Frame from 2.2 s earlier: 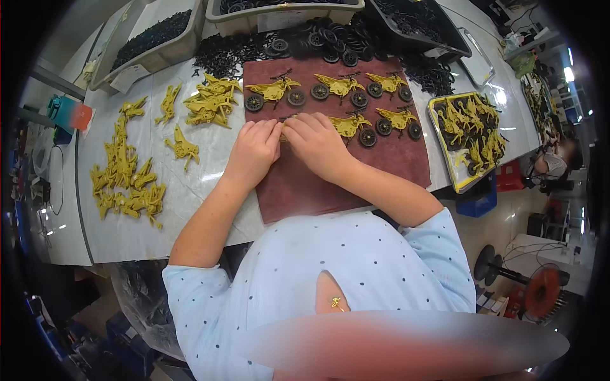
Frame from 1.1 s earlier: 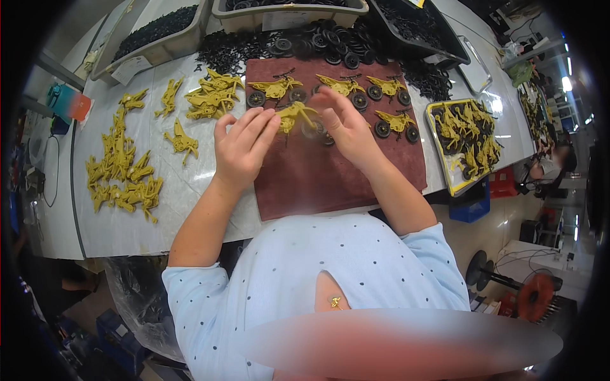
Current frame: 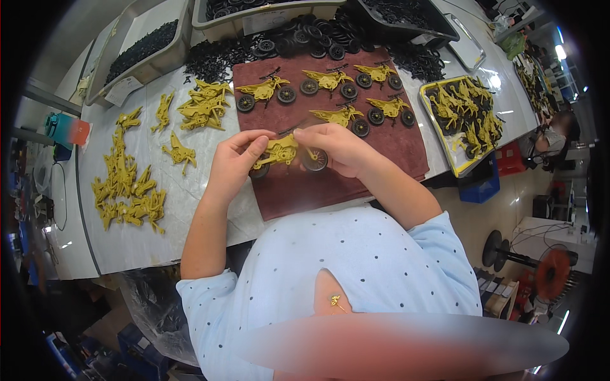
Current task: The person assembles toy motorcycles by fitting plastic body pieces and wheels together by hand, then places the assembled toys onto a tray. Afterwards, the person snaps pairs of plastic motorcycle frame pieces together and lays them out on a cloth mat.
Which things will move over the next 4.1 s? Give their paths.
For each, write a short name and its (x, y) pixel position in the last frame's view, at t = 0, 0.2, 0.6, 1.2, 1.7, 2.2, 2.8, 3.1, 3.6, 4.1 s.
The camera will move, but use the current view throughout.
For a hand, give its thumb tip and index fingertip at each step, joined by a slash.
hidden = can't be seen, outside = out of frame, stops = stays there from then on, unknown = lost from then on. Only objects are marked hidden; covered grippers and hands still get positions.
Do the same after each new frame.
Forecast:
yellow toy motorcycle: (281, 151) (291, 146) (291, 161) (291, 179) stops
yellow plastic frame half: (180, 153) (180, 153) (180, 153) (185, 155) (186, 156) (351, 110) (340, 117) (340, 117) (337, 121) (335, 114)
left hand: (269, 144)/(273, 134) (280, 168)/(285, 144) (279, 173)/(284, 160) (185, 151)/(171, 153) (190, 158)/(177, 152) (330, 122)/(340, 94) (325, 130)/(329, 112) (324, 131)/(329, 113) (326, 124)/(328, 111) (329, 123)/(328, 113)
right hand: (296, 134)/(289, 146) (302, 131)/(296, 148) (297, 141)/(294, 158) (306, 180)/(318, 160) (318, 149)/(323, 138) (358, 109)/(356, 102) (343, 118)/(351, 107) (345, 120)/(350, 104) (346, 129)/(338, 112) (342, 120)/(339, 111)

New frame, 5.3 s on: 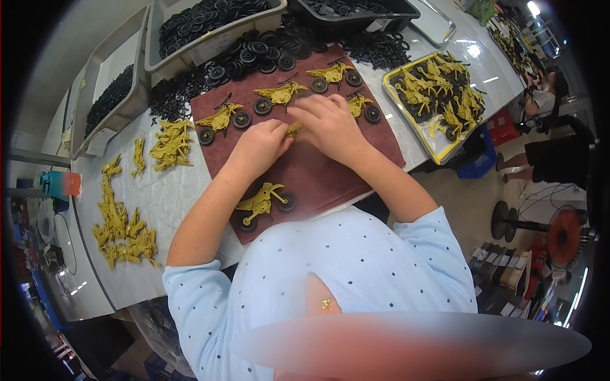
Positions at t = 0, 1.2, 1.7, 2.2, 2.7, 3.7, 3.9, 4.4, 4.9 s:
yellow toy motorcycle: (293, 130) (303, 134) (298, 136) (301, 148) (312, 148) (294, 174) (285, 168) (283, 167) (301, 166)
yellow plastic frame half: (293, 130) (301, 135) (295, 136) (298, 148) hidden hidden hidden hidden hidden
left hand: (289, 141)/(287, 130) (289, 152)/(294, 135) (283, 144)/(288, 126) (294, 158)/(295, 142) (292, 161)/(287, 146) (263, 181)/(265, 135) (267, 172)/(261, 147) (268, 169)/(268, 152) (166, 160)/(167, 140)
right hand: (302, 135)/(296, 117) (302, 163)/(311, 162) (310, 143)/(301, 130) (307, 151)/(303, 143) (312, 157)/(309, 129) (315, 172)/(308, 166) (324, 137)/(322, 110) (304, 163)/(301, 149) (317, 155)/(320, 140)

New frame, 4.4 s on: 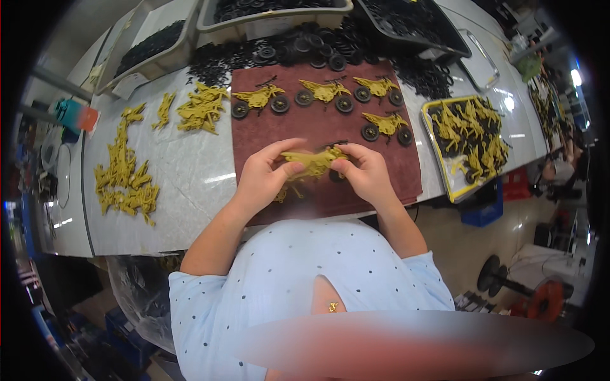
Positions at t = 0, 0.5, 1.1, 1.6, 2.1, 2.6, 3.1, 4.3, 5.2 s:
yellow toy motorcycle: (313, 163) (327, 166) stops
yellow toy motorcycle: (386, 125) (386, 125) (386, 125) (388, 122) (387, 125) (389, 125) (389, 136) (381, 173) (351, 160)
yellow plastic frame half: hidden (201, 109) (356, 123) (387, 120) (386, 123) (388, 123) (387, 136) hidden hidden
left hand: (295, 161)/(299, 144) (191, 123)/(197, 104) (341, 128)/(343, 114) (373, 131)/(383, 114) (371, 133)/(379, 118) (373, 135)/(380, 117) (378, 149)/(387, 133) (369, 179)/(371, 170) (334, 163)/(337, 148)
right hand: (330, 165)/(330, 151) (342, 161)/(349, 148) (394, 127)/(387, 115) (396, 119)/(400, 115) (395, 123)/(401, 118) (395, 128)/(406, 113) (396, 142)/(393, 128) (376, 181)/(379, 162) (398, 175)/(392, 140)

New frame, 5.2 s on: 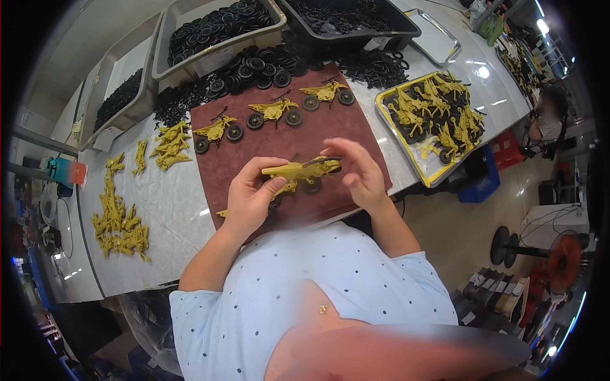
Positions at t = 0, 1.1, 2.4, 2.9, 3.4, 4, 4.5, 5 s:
yellow toy motorcycle: (300, 171) (321, 183) stops
yellow toy motorcycle: (215, 130) (215, 130) (221, 130) (223, 130) (217, 127) (216, 145) (220, 138) (228, 146)
yellow plastic frame half: hidden (184, 129) (222, 128) (224, 128) (218, 127) hidden hidden hidden
left hand: (283, 178)/(284, 163) (180, 132)/(181, 121) (219, 143)/(215, 123) (220, 141)/(217, 124) (215, 138)/(213, 119) (214, 160)/(210, 137) (215, 160)/(209, 139) (219, 177)/(213, 152)
right hand: (344, 175)/(335, 142) (342, 159)/(353, 143) (231, 124)/(241, 114) (233, 130)/(230, 117) (229, 129)/(220, 120) (237, 147)/(223, 138) (229, 172)/(228, 155) (230, 176)/(220, 183)

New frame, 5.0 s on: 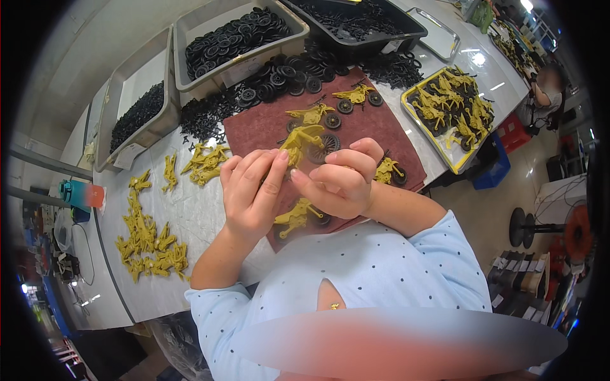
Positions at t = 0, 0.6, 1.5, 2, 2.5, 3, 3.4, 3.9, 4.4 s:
yellow toy motorcycle: (295, 216) (295, 216) (295, 216) (295, 216) (295, 216) (295, 216) (299, 220) (304, 224) (326, 207)
yellow toy motorcycle: (296, 146) (303, 154) (309, 171) (317, 179) (307, 171) (314, 158) (319, 199) (308, 210) (333, 193)
left hand: (282, 179)/(282, 152) (287, 183)/(283, 162) (291, 186)/(289, 160) (299, 196)/(298, 175) (291, 173)/(290, 141) (296, 168)/(299, 152) (303, 213)/(304, 194) (301, 237)/(290, 198) (320, 220)/(313, 173)
right hand: (299, 175)/(295, 182) (299, 189)/(309, 170) (321, 180)/(323, 147) (326, 191)/(324, 158) (331, 163)/(324, 151) (325, 161)/(322, 144) (327, 194)/(331, 174) (386, 179)/(384, 152) (385, 181)/(381, 151)

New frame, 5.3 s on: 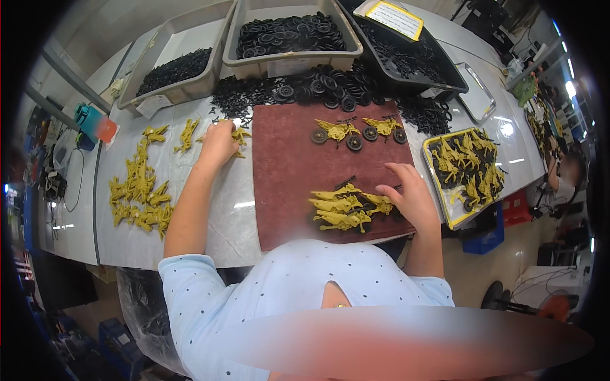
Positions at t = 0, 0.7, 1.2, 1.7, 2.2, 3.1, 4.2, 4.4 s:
yellow toy motorcycle: (337, 130) (337, 130) (336, 130) (337, 133) (335, 130) (358, 135) (359, 153) (361, 153)
yellow plastic frame half: (235, 135) (342, 124) (337, 128) (338, 131) (335, 129) hidden hidden hidden
left hand: (233, 142)/(232, 128) (329, 139)/(334, 119) (324, 136)/(332, 121) (324, 139)/(333, 123) (329, 134)/(336, 123) (340, 144)/(345, 130) (344, 131)/(356, 121) (344, 131)/(349, 127)
right hand: (381, 187)/(390, 164) (348, 119)/(349, 118) (348, 128)/(356, 125) (346, 131)/(357, 125) (345, 141)/(343, 127) (362, 140)/(369, 116) (377, 163)/(377, 152) (387, 155)/(391, 133)

